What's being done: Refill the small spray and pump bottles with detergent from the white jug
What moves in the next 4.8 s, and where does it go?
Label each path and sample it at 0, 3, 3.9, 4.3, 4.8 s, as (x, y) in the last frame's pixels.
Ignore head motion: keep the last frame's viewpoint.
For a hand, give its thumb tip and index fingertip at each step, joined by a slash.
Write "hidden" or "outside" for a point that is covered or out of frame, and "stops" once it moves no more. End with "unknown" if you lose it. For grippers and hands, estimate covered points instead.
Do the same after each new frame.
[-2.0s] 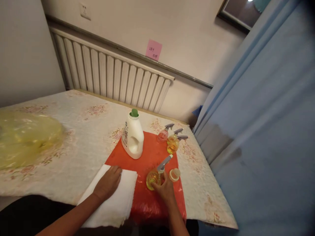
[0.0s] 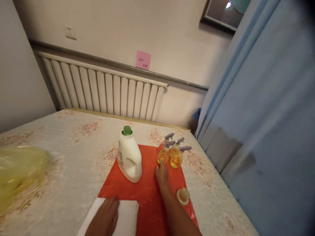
dark green round bottle: hidden (142, 139) (147, 215) (148, 230) outside
black pump head with white tube: hidden (147, 128) (159, 198) (159, 221) (157, 234)
left hand: (115, 209)/(120, 203) (112, 210)/(120, 201) (132, 213)/(132, 197) outside/(146, 206) outside/(142, 220)
right hand: (158, 167)/(158, 159) (145, 132)/(146, 131) (156, 201)/(157, 198) (154, 225)/(155, 222) (154, 232)/(153, 222)

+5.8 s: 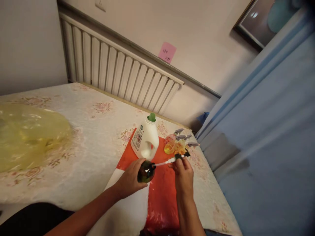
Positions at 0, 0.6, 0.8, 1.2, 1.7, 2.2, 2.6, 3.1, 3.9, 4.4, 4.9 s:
dark green round bottle: (146, 172) (138, 161) stops
black pump head with white tube: (178, 157) (177, 155) (170, 165) (159, 178) stops
white detergent jug with green spout: (146, 139) (146, 139) (146, 139) (146, 139) (145, 139) (144, 134) (156, 118) (168, 144) (176, 182) (177, 181) (178, 178)
left hand: (144, 182)/(147, 160) (137, 170)/(137, 152) (136, 168)/(136, 150) (135, 168)/(135, 150) (135, 170)/(135, 151) (135, 172)/(135, 153) (136, 172)/(135, 153) (136, 170)/(135, 151) (136, 170)/(135, 152) (135, 171)/(136, 153) (134, 172)/(137, 153)
right hand: (178, 159)/(177, 157) (178, 156)/(178, 155) (169, 165)/(170, 165) (161, 180)/(161, 176) (149, 150)/(151, 148) (147, 139)/(149, 137) (157, 124)/(160, 124) (173, 140)/(178, 143) (181, 169)/(179, 168) (175, 166)/(173, 160) (172, 163)/(171, 157)

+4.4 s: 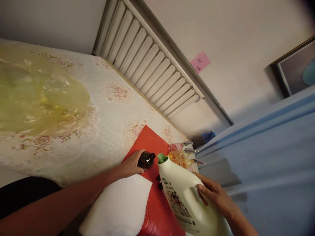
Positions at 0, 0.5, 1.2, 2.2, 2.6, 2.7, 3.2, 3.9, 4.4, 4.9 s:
white detergent jug with green spout: (191, 199) (191, 196) (193, 193) (195, 192) (195, 191) stops
right hand: (196, 184)/(188, 173) (194, 179)/(187, 170) (194, 176)/(187, 167) (194, 173)/(187, 166) stops

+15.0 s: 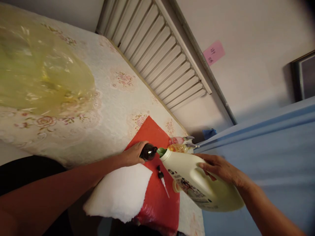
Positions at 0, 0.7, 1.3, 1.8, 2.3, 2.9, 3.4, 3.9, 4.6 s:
white detergent jug with green spout: (200, 182) (200, 181) (200, 181) (200, 181) (200, 180) (200, 180) (200, 180) (200, 180) (192, 189)
right hand: (197, 163)/(190, 157) (197, 163)/(190, 156) (198, 163)/(190, 156) (197, 162)/(190, 156) (197, 162)/(190, 156) (197, 162)/(190, 156) (198, 162)/(191, 156) (197, 162)/(190, 155) (199, 173)/(191, 168)

